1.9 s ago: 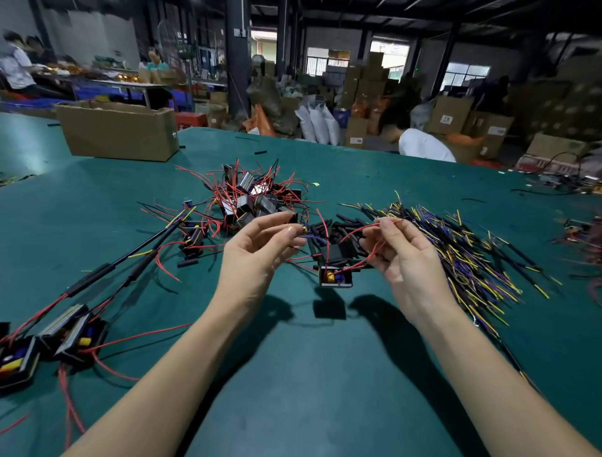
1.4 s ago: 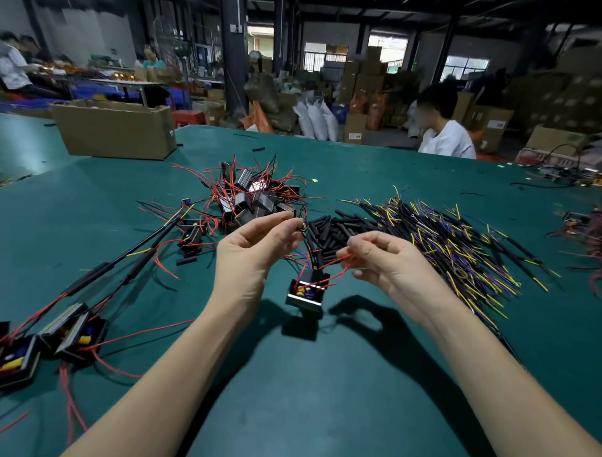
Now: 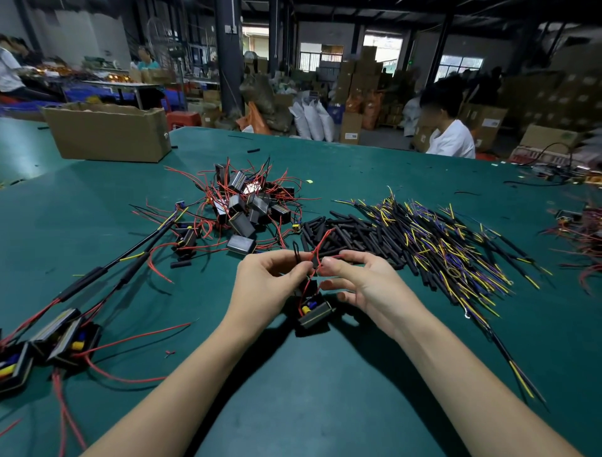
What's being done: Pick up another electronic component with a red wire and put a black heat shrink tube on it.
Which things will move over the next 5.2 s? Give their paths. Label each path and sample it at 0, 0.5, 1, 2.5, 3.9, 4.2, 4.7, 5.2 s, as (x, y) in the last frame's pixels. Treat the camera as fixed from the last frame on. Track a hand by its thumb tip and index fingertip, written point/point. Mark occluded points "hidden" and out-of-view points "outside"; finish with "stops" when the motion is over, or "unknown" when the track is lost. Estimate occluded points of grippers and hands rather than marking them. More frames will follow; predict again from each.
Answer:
black electronic component with red wires: (314, 313) (315, 303) (314, 286) (291, 293) (292, 305) (297, 314) stops
black heat shrink tube: hidden hidden hidden hidden (373, 235) (360, 246) (356, 247) (355, 248)
left hand: (309, 264)/(316, 258) (307, 258)/(313, 255) (298, 252)/(303, 249) (287, 233)/(303, 224) (307, 248)/(313, 246) (315, 258)/(320, 254) (319, 262)/(324, 260) (320, 264)/(325, 263)
right hand: (319, 257)/(332, 251) (328, 246)/(325, 254) (343, 255)/(340, 261) (346, 241)/(338, 258) (364, 239)/(354, 237) (376, 237)/(364, 239) (375, 235)/(365, 244) (373, 235)/(370, 248)

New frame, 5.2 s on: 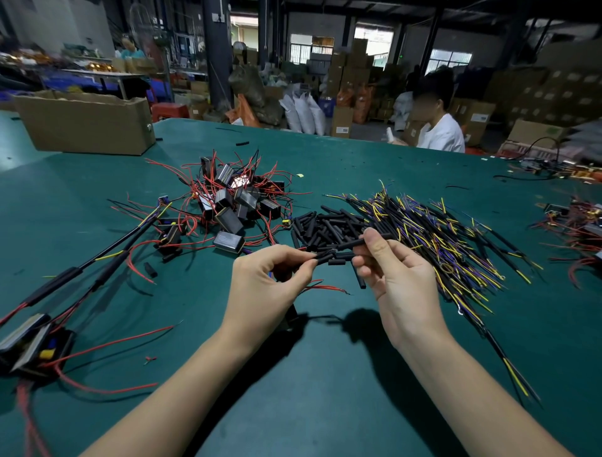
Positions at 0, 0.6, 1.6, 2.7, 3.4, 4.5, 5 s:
black electronic component with red wires: (290, 316) (284, 329) (273, 337) (303, 318) (294, 307) (287, 310) (287, 310)
black heat shrink tube: (348, 245) (322, 265) (324, 273) hidden (284, 243) (270, 254) (268, 253)
black heat shrink tube: (359, 276) (359, 276) (359, 276) (359, 276) (360, 267) (360, 247) (368, 243)
left hand: (311, 262)/(316, 261) (324, 277)/(314, 245) (320, 274)/(321, 274) (317, 255)/(311, 275) (308, 243)/(298, 262) (312, 260)/(310, 272) (309, 259)/(307, 270)
right hand: (367, 231)/(363, 245) (336, 250)/(335, 265) (304, 285)/(306, 293) (366, 222)/(358, 225) (360, 266)/(361, 256) (360, 237)/(376, 242) (369, 232)/(388, 243)

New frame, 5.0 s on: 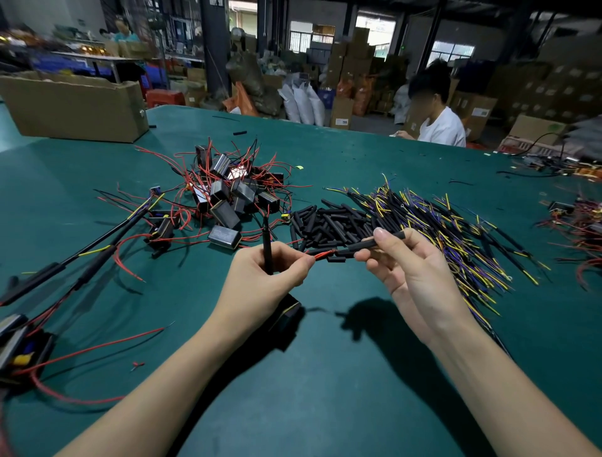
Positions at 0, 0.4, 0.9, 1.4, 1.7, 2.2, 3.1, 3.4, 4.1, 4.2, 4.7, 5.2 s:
black heat shrink tube: (267, 251) (268, 251) (271, 252) (275, 255) (271, 253) (276, 253) stops
black heat shrink tube: (374, 242) (363, 245) (348, 252) (326, 271) (310, 266) (299, 267) hidden hidden (295, 262) (298, 261) (295, 261) hidden
black-sleeved cable with yellow wire ends: hidden hidden hidden hidden hidden hidden hidden hidden (387, 249) (391, 250) (390, 261) (404, 245)
left hand: (311, 258)/(308, 270) (312, 257)/(311, 268) (317, 260)/(317, 268) (317, 261)/(320, 268) (318, 264)/(323, 262) (319, 260)/(322, 248) (314, 254)/(317, 264) (314, 253)/(316, 263) (319, 252)/(320, 264) (322, 256)/(324, 264) (317, 255)/(316, 270) (308, 242)/(310, 255)
right hand: (376, 231)/(396, 243) (366, 236)/(379, 247) (349, 245)/(355, 252) (316, 268)/(327, 271) (332, 261)/(333, 258) (343, 250)/(340, 254) (408, 226)/(405, 229) (413, 240)/(410, 236) (366, 251)/(374, 244) (360, 253)/(366, 246) (357, 253)/(356, 255) (385, 245)/(389, 245)

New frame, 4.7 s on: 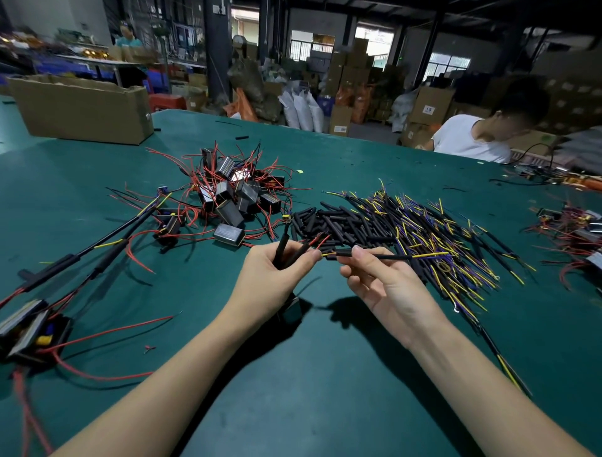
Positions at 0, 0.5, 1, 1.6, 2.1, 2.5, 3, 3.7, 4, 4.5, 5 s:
black electronic component with red wires: (291, 309) (292, 308) (294, 306) (293, 307) (293, 306) (291, 310) (276, 299) (288, 312) (289, 313) (289, 310) (297, 312)
black heat shrink tube: (280, 250) (280, 248) (283, 248) (283, 249) (283, 248) (279, 247) (245, 239) (280, 253) (288, 256) (286, 252) (295, 255)
black heat shrink tube: (296, 255) hidden hidden hidden hidden hidden (264, 237) (296, 254) (305, 261) (300, 256) (307, 254)
black-sleeved cable with yellow wire ends: (384, 256) (397, 244) hidden hidden hidden hidden hidden hidden hidden hidden hidden
black-sleeved cable with yellow and purple wires: hidden hidden hidden hidden (399, 197) (367, 203) (329, 246) (379, 241) (399, 248) (351, 266) (347, 262)
left hand: (316, 250)/(315, 265) (308, 238)/(310, 250) (310, 242)/(309, 251) (311, 240)/(307, 253) (309, 241)/(307, 253) (314, 245)/(319, 247) (282, 223)/(291, 225) (320, 248)/(313, 264) (337, 272)/(337, 267) (320, 256)/(320, 268) (325, 253)/(325, 270)
right hand: (354, 249)/(353, 251) (380, 244)/(384, 244) (461, 223)/(471, 217) (398, 226)/(406, 231) (415, 205)/(408, 210) (390, 218)/(386, 224) (370, 268)/(358, 273) (340, 278)/(332, 275) (341, 270)/(334, 269) (347, 260)/(341, 273) (335, 268)/(334, 263)

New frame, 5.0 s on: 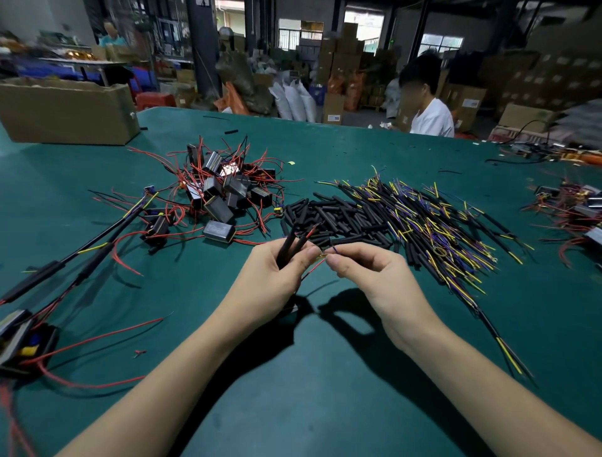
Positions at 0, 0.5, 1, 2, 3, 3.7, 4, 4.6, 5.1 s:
black electronic component with red wires: (290, 306) (291, 308) hidden hidden hidden hidden hidden (280, 321) hidden
black heat shrink tube: (285, 249) (283, 248) (285, 252) (289, 254) (290, 253) (293, 261) (288, 255) (287, 253) (295, 270)
black-sleeved cable with yellow and purple wires: (339, 253) (366, 278) (363, 275) (366, 268) (370, 264) (367, 270) (365, 271) (363, 276) (368, 276)
left hand: (315, 245)/(316, 262) (315, 245)/(315, 259) (322, 244)/(331, 258) (327, 250)/(323, 265) (329, 256)/(324, 259) (327, 257)/(333, 250) (322, 256)/(327, 260) (321, 257)/(326, 262) (323, 265)/(328, 260)
right hand: (326, 260)/(325, 254) (326, 254)/(325, 256) (326, 269)/(322, 274) (333, 252)/(325, 257) (335, 256)/(332, 260) (333, 262)/(330, 272) (332, 264)/(330, 274) (336, 257)/(337, 262) (331, 260)/(328, 270)

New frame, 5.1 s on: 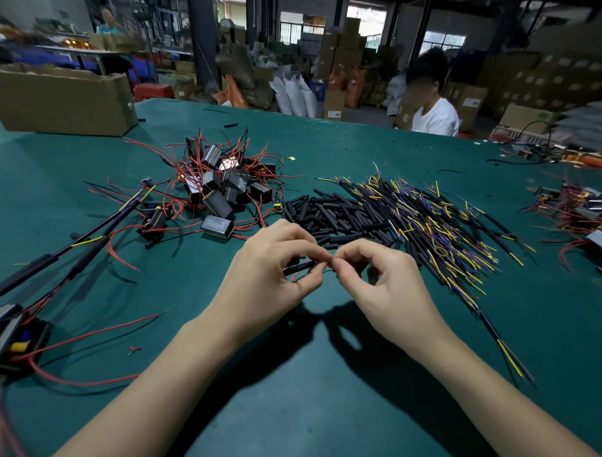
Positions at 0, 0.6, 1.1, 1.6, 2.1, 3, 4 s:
black heat shrink tube: (295, 268) (287, 259) (284, 251) hidden hidden hidden hidden
black-sleeved cable with yellow and purple wires: (371, 275) (367, 273) (363, 280) (368, 294) (371, 286) (363, 288) (377, 303)
left hand: (324, 263)/(330, 258) (326, 254)/(327, 258) (331, 267)/(325, 266) (318, 268)/(316, 274) (334, 262)/(322, 278) (324, 274)/(320, 282) (333, 279)/(330, 281)
right hand: (333, 258)/(329, 269) (333, 259)/(332, 269) (337, 260)/(340, 265) (329, 271)/(335, 284) (335, 270)/(336, 273) (340, 264)/(341, 275) (335, 275)/(341, 282)

